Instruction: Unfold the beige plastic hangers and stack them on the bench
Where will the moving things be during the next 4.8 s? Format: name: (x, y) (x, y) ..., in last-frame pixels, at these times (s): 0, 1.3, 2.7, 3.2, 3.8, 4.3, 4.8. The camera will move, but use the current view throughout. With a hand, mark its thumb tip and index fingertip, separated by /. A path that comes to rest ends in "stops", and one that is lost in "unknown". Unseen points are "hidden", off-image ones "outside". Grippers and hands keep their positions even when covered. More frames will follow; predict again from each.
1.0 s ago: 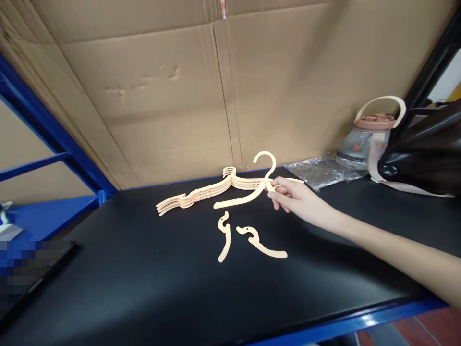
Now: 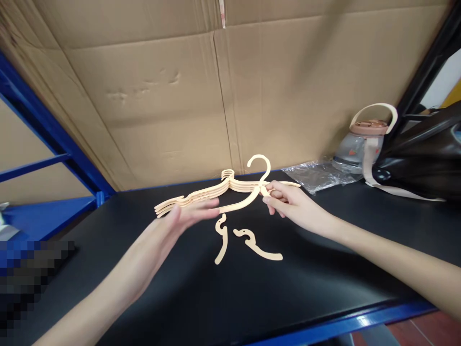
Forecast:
beige folding hanger body: (260, 185) (261, 187) (262, 185) (262, 184) (291, 188) (302, 186) (296, 188)
left hand: (188, 199)/(214, 206) (209, 203)/(220, 197) (209, 202)/(217, 207) (219, 211)/(223, 219) (243, 225)/(248, 241) (212, 224)/(225, 224) (224, 233)/(222, 225)
right hand: (264, 199)/(263, 200) (265, 195)/(265, 198) (265, 194)/(268, 200) (270, 184)/(276, 174) (245, 214)/(237, 215) (252, 210)/(245, 208) (251, 210)/(245, 211)

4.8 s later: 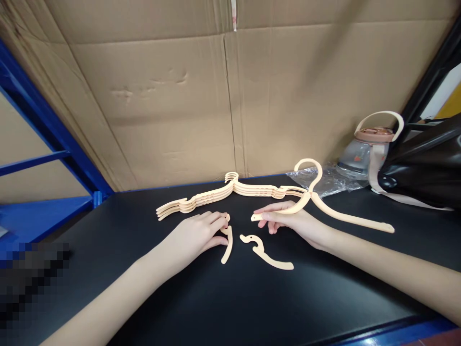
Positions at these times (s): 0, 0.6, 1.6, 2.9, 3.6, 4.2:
beige folding hanger body: (310, 193) (309, 194) (315, 204) (326, 219) (310, 203) (309, 202)
beige hanger end piece: (228, 242) (221, 239) (229, 260) (239, 238) (248, 259) (241, 273)
left hand: (232, 239)/(228, 230) (236, 243)/(228, 234) (221, 259)/(229, 261) (239, 235)/(245, 233) (251, 258)/(253, 283) (254, 258)/(262, 282)
right hand: (261, 215)/(254, 215) (260, 215)/(254, 216) (258, 222)/(251, 216) (259, 233)/(257, 232) (260, 251)/(263, 254) (261, 252)/(263, 256)

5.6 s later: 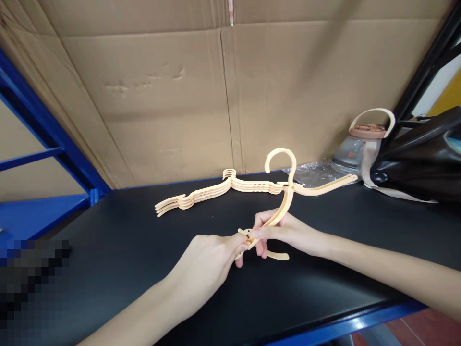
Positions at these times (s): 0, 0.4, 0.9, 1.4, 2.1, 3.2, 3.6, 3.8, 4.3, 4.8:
beige folding hanger body: (290, 186) (290, 184) (295, 184) (302, 181) (225, 164) (259, 220) (257, 170) (253, 166) (226, 186) (211, 209)
beige hanger end piece: (242, 245) (243, 242) (244, 241) (240, 234) (192, 231) hidden hidden hidden (170, 234) (138, 250)
beige hanger end piece: (268, 254) (268, 254) (268, 254) (268, 254) (268, 254) (276, 219) (310, 184) (307, 192) (298, 217) (293, 180)
left hand: (237, 248)/(244, 258) (237, 247)/(245, 250) (242, 247)/(248, 258) (247, 240)/(252, 246) (215, 202)/(217, 195) (211, 231)/(235, 223) (204, 207)/(206, 198) (215, 218)/(223, 194) (257, 209)/(273, 186) (258, 213)/(261, 192)
right hand: (253, 235)/(260, 241) (252, 230)/(259, 237) (254, 230)/(261, 237) (257, 220)/(260, 230) (252, 260)/(244, 225) (264, 211)/(262, 207) (301, 164)/(305, 174) (298, 172)/(301, 181) (281, 189)/(268, 195) (276, 188)/(279, 179)

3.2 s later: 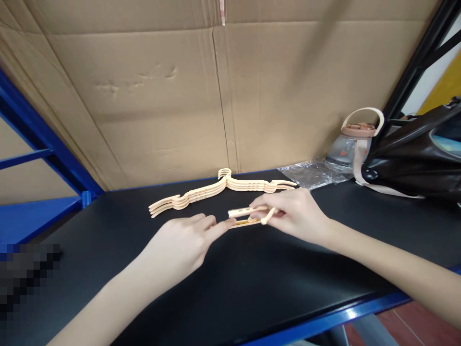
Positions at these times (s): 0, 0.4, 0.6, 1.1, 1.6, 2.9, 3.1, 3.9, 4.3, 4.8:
beige folding hanger body: (252, 219) (250, 169) (246, 166) (218, 186) (204, 209) (202, 221) stops
beige hanger end piece: hidden hidden hidden (161, 235) (130, 252) (119, 239) (116, 239) (107, 247) stops
beige hanger end piece: (267, 217) (300, 182) (297, 190) (287, 215) (283, 179) (266, 190) (262, 199) (260, 201) (260, 205) (259, 206)
left hand: (205, 231)/(229, 223) (197, 208)/(200, 198) (209, 218)/(217, 194) (249, 208)/(265, 186) (251, 212)/(254, 192) (239, 214)/(246, 209) (236, 216)/(243, 211) (236, 216)/(243, 213) stops
right hand: (257, 210)/(255, 206) (293, 163)/(297, 173) (290, 171)/(292, 179) (273, 188)/(260, 194) (268, 187)/(272, 178) (265, 194)/(268, 198) (261, 202)/(264, 204) (278, 206)/(265, 206) (272, 207)/(264, 211) (273, 207)/(268, 211)

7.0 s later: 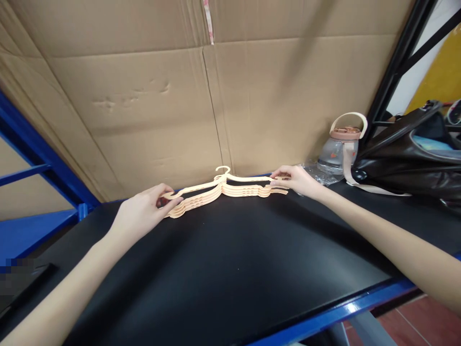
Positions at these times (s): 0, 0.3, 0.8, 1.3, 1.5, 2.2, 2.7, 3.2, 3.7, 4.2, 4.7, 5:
beige folding hanger body: (225, 177) (224, 175) (220, 165) (222, 189) (222, 188) (218, 205) (231, 210) (231, 203) (229, 198) (227, 206) (232, 244) (239, 245)
beige hanger end piece: (167, 196) (168, 195) (163, 192) (146, 180) (138, 175) hidden hidden hidden (186, 207) (187, 190) (222, 210) (225, 216)
beige hanger end piece: (279, 177) (276, 180) (275, 175) (279, 167) (278, 163) (282, 162) (262, 217) (263, 219) (267, 190) (262, 195) (245, 210) (240, 211)
left hand: (181, 197)/(172, 199) (165, 195)/(165, 199) (162, 194)/(160, 199) unknown
right hand: (271, 182)/(273, 180) (267, 185)/(268, 183) (267, 182)/(270, 176) (279, 166)/(279, 166) (281, 161)/(282, 163) (287, 151)/(279, 162) (254, 214)/(258, 220) (250, 232)/(250, 220) (261, 204)/(253, 188) (261, 208)/(253, 196) (253, 228)/(243, 202) (249, 223)/(243, 207)

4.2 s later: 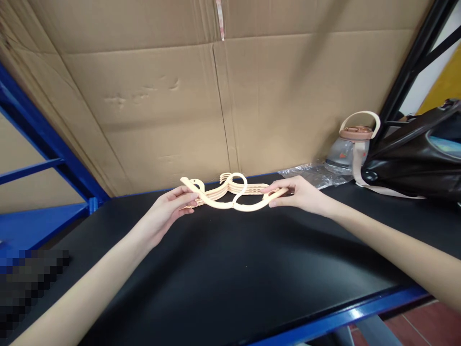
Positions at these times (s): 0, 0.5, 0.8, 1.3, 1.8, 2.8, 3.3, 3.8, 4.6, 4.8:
beige folding hanger body: (234, 204) (240, 241) (247, 242) (245, 226) (245, 228) (250, 239) (235, 232) (217, 233) (191, 234) (191, 234)
beige hanger end piece: (195, 186) (230, 207) (233, 213) (222, 211) (223, 233) (232, 249) (218, 242) (201, 243) (175, 244) (175, 244)
beige hanger end piece: (270, 193) (253, 207) (248, 209) (237, 200) (231, 209) (231, 234) (219, 230) (202, 230) (177, 232) (177, 232)
left hand: (200, 195)/(202, 194) (226, 214)/(228, 213) (236, 222)/(235, 217) (234, 216)/(232, 212) (223, 217)/(218, 204) (240, 248)/(244, 229) (231, 245)/(234, 223) unknown
right hand: (270, 206)/(261, 194) (262, 225)/(252, 199) (258, 220)/(252, 204) (255, 232)/(242, 195) (254, 226)/(245, 214) (257, 218)/(253, 217) (274, 185)/(272, 179) (273, 187)/(268, 185) (276, 184)/(274, 183) (276, 184)/(276, 185)

